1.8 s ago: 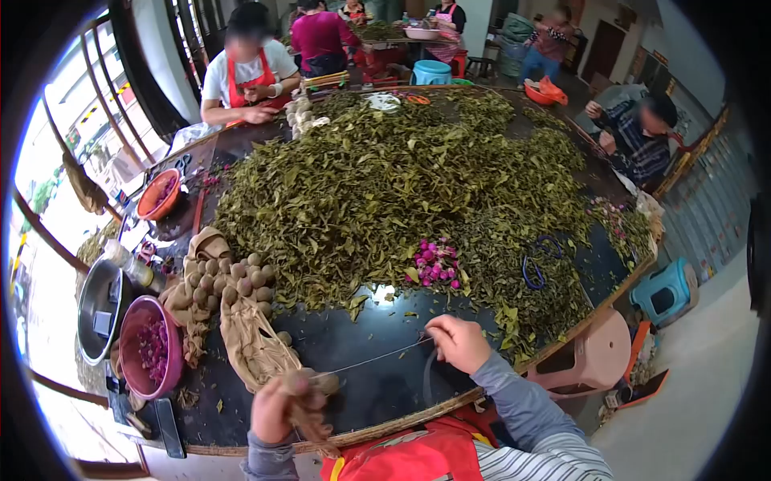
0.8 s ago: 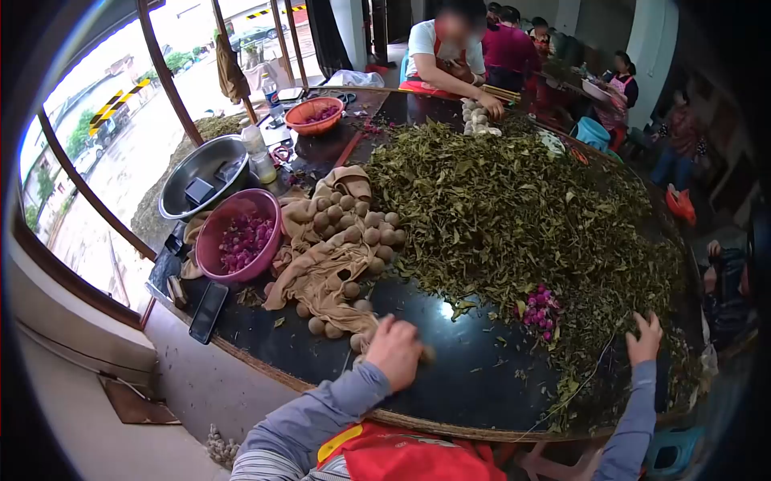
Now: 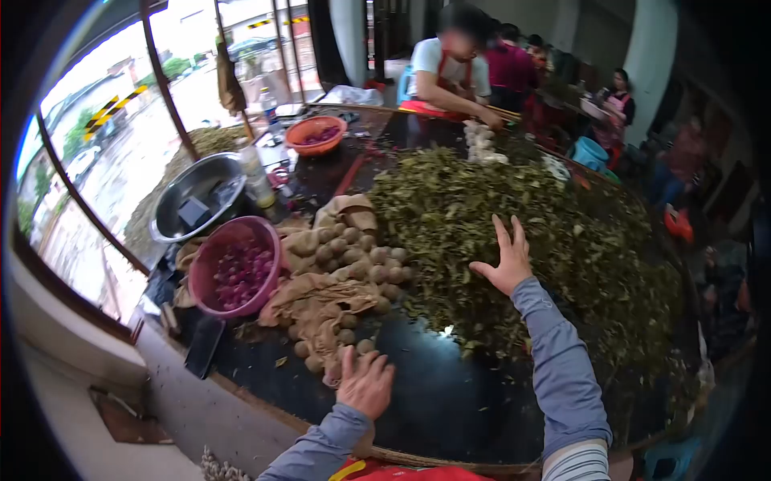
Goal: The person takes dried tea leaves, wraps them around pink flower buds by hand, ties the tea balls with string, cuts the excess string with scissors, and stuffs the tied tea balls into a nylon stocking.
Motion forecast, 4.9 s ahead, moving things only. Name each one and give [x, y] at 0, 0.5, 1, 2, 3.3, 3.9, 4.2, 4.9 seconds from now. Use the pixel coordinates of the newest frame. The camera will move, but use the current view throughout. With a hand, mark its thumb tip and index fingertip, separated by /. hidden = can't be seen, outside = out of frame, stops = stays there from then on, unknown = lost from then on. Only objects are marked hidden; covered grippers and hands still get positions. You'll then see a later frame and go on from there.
small bunch of green tea leaves: hidden hidden hidden hidden hidden [458, 406] [466, 407] [469, 423]
left hand: [387, 376]/[388, 365] [388, 376]/[392, 370] [393, 389]/[397, 383] [376, 472]/[394, 456] [453, 419]/[459, 411] [448, 421]/[450, 419] [455, 410]/[459, 411] [460, 423]/[464, 425]
right hand: [483, 257]/[496, 221] [528, 283]/[525, 279] [498, 407]/[493, 400] [466, 364]/[468, 348] [489, 407]/[489, 401] [468, 406]/[474, 404] [512, 393]/[517, 391] [500, 445]/[498, 443]

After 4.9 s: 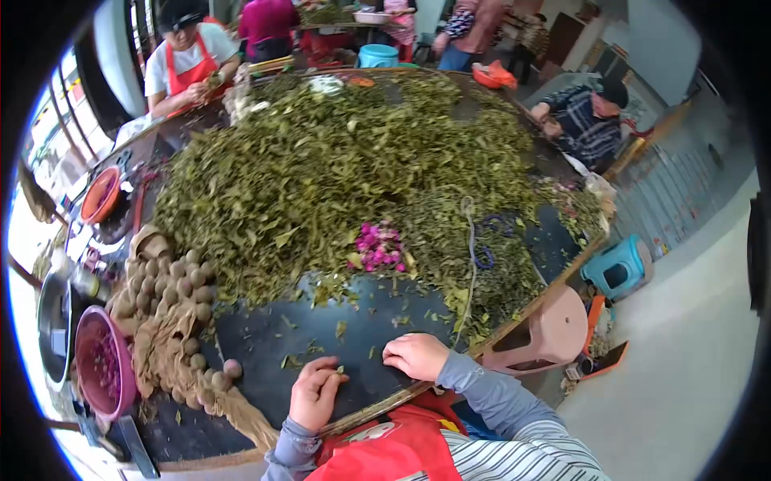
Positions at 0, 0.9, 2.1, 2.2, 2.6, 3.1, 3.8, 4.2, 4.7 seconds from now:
small bunch of green tea leaves: [340, 370] [293, 378] [291, 376] [289, 381] [300, 377] [324, 376] [325, 381] [306, 368] [288, 372]
left hand: [330, 376]/[338, 374] [290, 382]/[304, 387] [280, 383]/[287, 380] [284, 387]/[288, 383] [298, 387]/[299, 382] [318, 380]/[318, 376] [320, 386]/[320, 381] [307, 382]/[315, 380] [284, 381]/[293, 377]
right hand: [392, 370]/[390, 369] [312, 359]/[316, 353] [346, 339]/[341, 336] [348, 348]/[344, 344] [297, 336]/[300, 330] [375, 345]/[374, 343] [367, 332]/[369, 326] [319, 382]/[319, 376] [296, 370]/[291, 365]

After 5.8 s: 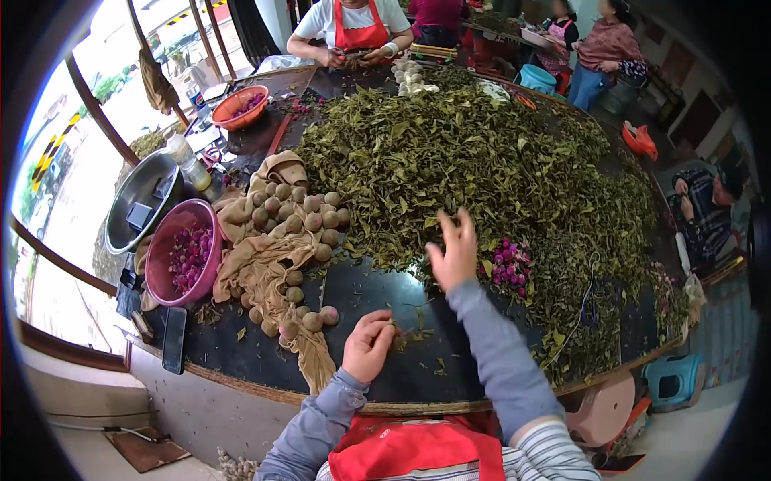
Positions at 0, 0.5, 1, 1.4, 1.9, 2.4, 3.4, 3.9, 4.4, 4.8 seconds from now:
small bunch of green tea leaves: [394, 329] [408, 323] [369, 341] [405, 341] [397, 350] [400, 346] [418, 342] [420, 370] [409, 323] [383, 328]
left hand: [383, 328]/[389, 327] [405, 331]/[412, 336] [359, 329]/[367, 337] [395, 349]/[400, 347] [389, 350]/[393, 352] [395, 347]/[398, 347] [411, 337]/[415, 333] [409, 369]/[414, 365] [399, 333]/[405, 329] [380, 322]/[395, 326]
right hand: [434, 234]/[439, 223] [409, 350]/[413, 326] [429, 317]/[430, 305] [465, 320]/[464, 313] [409, 341]/[413, 338] [423, 341]/[424, 333] [498, 331]/[503, 327] [457, 313]/[461, 308] [415, 337]/[416, 329] [460, 342]/[459, 332]

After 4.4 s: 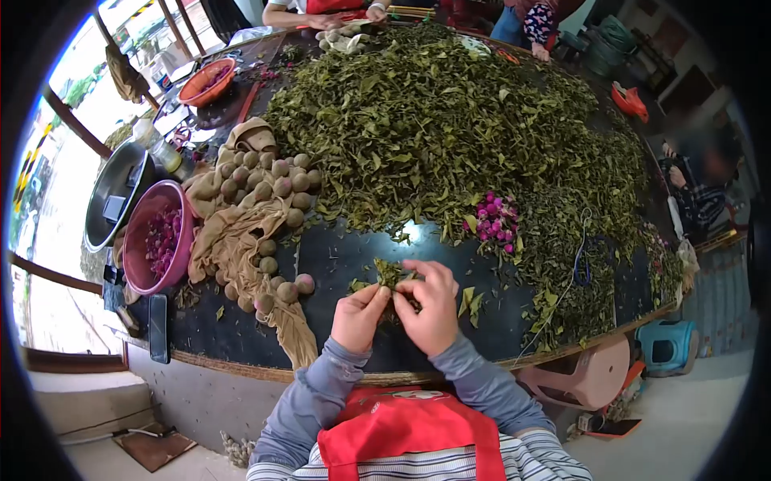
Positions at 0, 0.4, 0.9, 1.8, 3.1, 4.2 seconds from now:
small bunch of green tea leaves: [388, 286] [359, 293] [349, 317] [352, 282] [358, 299] [358, 301]
left hand: [379, 298]/[385, 293] [356, 288]/[372, 290] [349, 324]/[358, 330] [350, 276]/[360, 274] [365, 317]/[370, 316] [366, 315]/[374, 317]
right hand: [394, 301]/[395, 293] [445, 304]/[443, 294] [402, 302]/[401, 295] [362, 302]/[359, 285] [418, 286]/[418, 282] [385, 325]/[384, 319]

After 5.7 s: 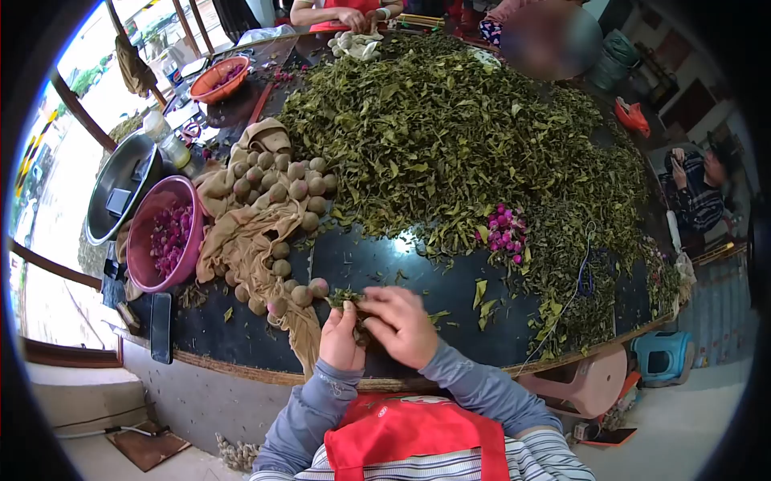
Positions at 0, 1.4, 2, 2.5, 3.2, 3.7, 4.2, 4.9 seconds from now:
small bunch of green tea leaves: [348, 305] [372, 305] [435, 352] [379, 297] [358, 297] [335, 287] [363, 300] [349, 307]
left hand: [351, 304]/[360, 294] [369, 313]/[371, 315] [427, 352]/[442, 343] [385, 303]/[392, 300] [364, 301]/[367, 294] [351, 296]/[359, 292] [371, 312]/[376, 307] [358, 315]/[362, 313]
right hand: [371, 315]/[371, 303] [389, 310]/[399, 295] [433, 304]/[433, 296] [409, 275]/[419, 274] [452, 313]/[455, 311] [345, 347]/[340, 333] [486, 272]/[492, 254] [429, 255]/[427, 238]

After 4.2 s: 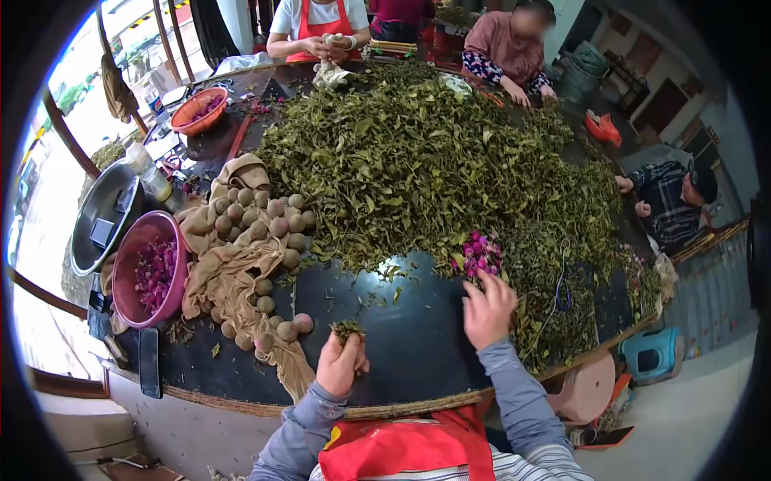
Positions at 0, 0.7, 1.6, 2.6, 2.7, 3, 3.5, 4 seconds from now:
small bunch of green tea leaves: [347, 333] [334, 340] [324, 348] [363, 362] [370, 359] [379, 355] [364, 357] [349, 356]
left hand: [355, 344]/[360, 339] [342, 347]/[346, 345] [324, 350]/[333, 345] [354, 354]/[363, 357] [371, 366]/[378, 371] [378, 357]/[384, 359] [365, 361]/[373, 352] [352, 359]/[360, 353]
right hand: [465, 298]/[469, 281] [408, 287]/[405, 271] [342, 358]/[342, 351] [377, 358]/[381, 350] [398, 342]/[406, 338] [393, 360]/[400, 356] [417, 352]/[420, 345] [402, 358]/[404, 351]

